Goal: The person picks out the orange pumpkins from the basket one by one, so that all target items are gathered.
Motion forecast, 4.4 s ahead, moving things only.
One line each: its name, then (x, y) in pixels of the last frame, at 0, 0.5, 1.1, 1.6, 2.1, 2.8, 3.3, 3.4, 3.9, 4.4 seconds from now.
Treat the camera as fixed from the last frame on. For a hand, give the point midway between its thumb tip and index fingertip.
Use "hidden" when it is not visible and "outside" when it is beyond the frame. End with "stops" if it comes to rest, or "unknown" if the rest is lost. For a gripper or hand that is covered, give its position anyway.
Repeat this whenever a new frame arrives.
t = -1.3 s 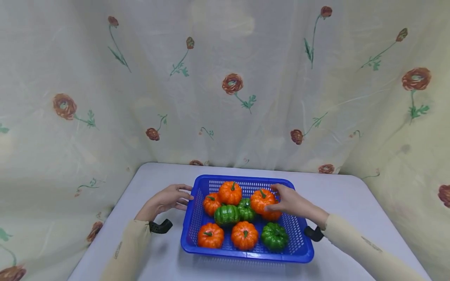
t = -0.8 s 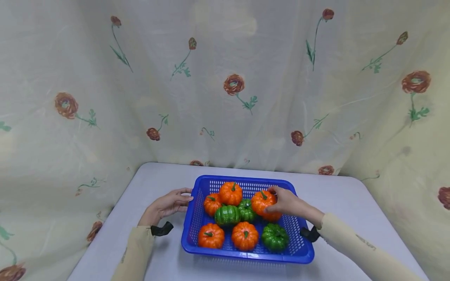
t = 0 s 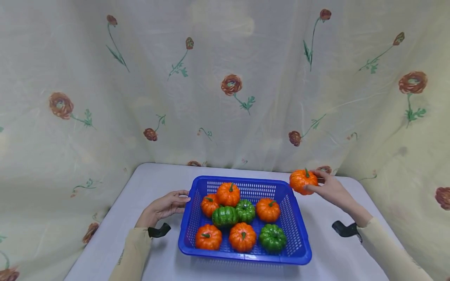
orange pumpkin: (303, 181) (319, 191) (319, 199) stops
right hand: (307, 176) (320, 185) (321, 193) (318, 183) (291, 184) (271, 196) (268, 202) (268, 203) (268, 205) (274, 199)

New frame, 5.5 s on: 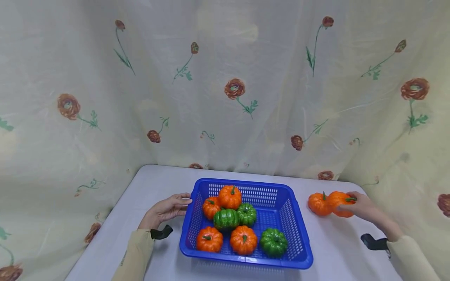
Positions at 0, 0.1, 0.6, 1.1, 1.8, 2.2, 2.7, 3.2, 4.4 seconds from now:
right hand: (338, 197) (342, 197) (345, 201) (340, 200) (285, 197) (260, 212) (247, 224) (249, 235) (253, 224)

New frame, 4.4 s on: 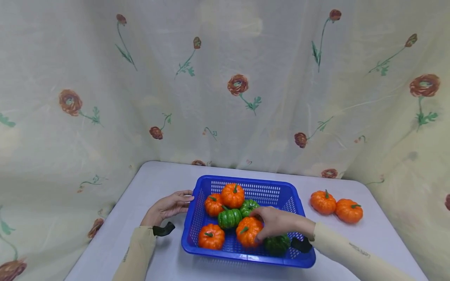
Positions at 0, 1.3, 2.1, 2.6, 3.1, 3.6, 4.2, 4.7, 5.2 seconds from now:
orange pumpkin: (250, 232) (336, 224) stops
orange pumpkin: (233, 195) (233, 195) (233, 195) (233, 195) (233, 195) (232, 196) (239, 198) (271, 202) (326, 206)
right hand: (256, 222) (339, 216) (330, 206) (284, 191) (248, 191) (239, 191) (245, 193) (276, 196) (328, 202)

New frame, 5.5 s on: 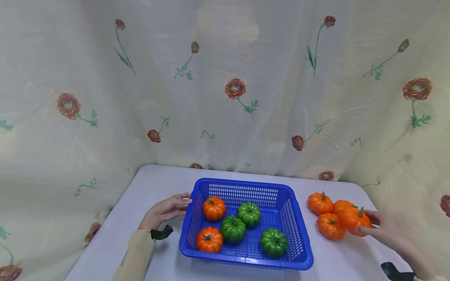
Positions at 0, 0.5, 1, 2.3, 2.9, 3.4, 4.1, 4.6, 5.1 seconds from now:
orange pumpkin: (355, 221) hidden hidden (358, 232) stops
orange pumpkin: (214, 208) (214, 208) (214, 208) (214, 208) (214, 208) (213, 210) (219, 204) (249, 200) (303, 212)

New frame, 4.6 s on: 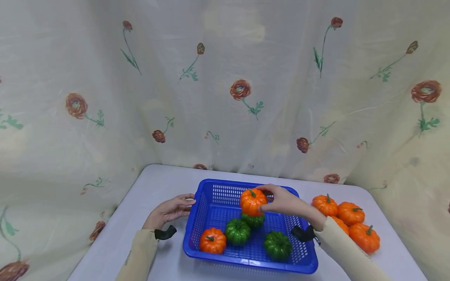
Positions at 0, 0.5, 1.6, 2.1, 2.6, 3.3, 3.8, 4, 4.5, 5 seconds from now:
orange pumpkin: (253, 202) (308, 214) (348, 255) stops
right hand: (260, 196) (313, 207) (348, 245) (347, 240) (319, 212) (241, 219) (221, 228) (220, 232) (220, 232) (224, 228)

